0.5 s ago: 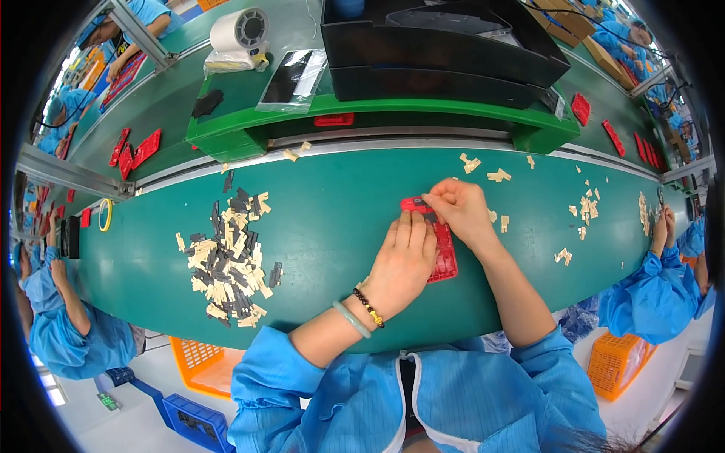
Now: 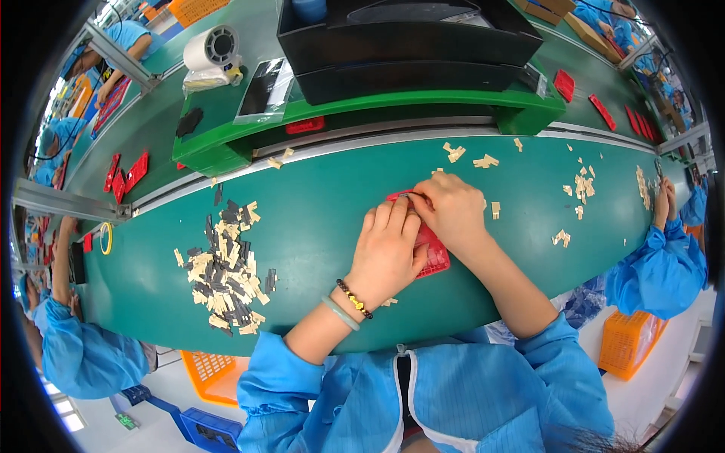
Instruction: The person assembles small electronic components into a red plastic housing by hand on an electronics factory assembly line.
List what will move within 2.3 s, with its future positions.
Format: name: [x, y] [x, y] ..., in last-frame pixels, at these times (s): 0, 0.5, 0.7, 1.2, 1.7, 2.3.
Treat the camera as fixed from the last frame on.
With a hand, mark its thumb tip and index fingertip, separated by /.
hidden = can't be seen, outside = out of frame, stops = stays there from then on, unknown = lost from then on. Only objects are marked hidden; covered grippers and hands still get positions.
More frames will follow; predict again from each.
red plastic housing: [421, 236] [423, 231] [420, 233] [385, 169] [386, 144] [387, 116]
left hand: [420, 246]/[416, 211] [419, 233]/[417, 202] [421, 219]/[419, 190] [358, 215]/[330, 162] [221, 278]/[216, 272] [216, 255]/[214, 252]
right hand: [415, 197]/[420, 191] [434, 220]/[434, 204] [431, 284]/[428, 263] [411, 212]/[407, 201] [590, 138]/[585, 128] [600, 124]/[601, 112]

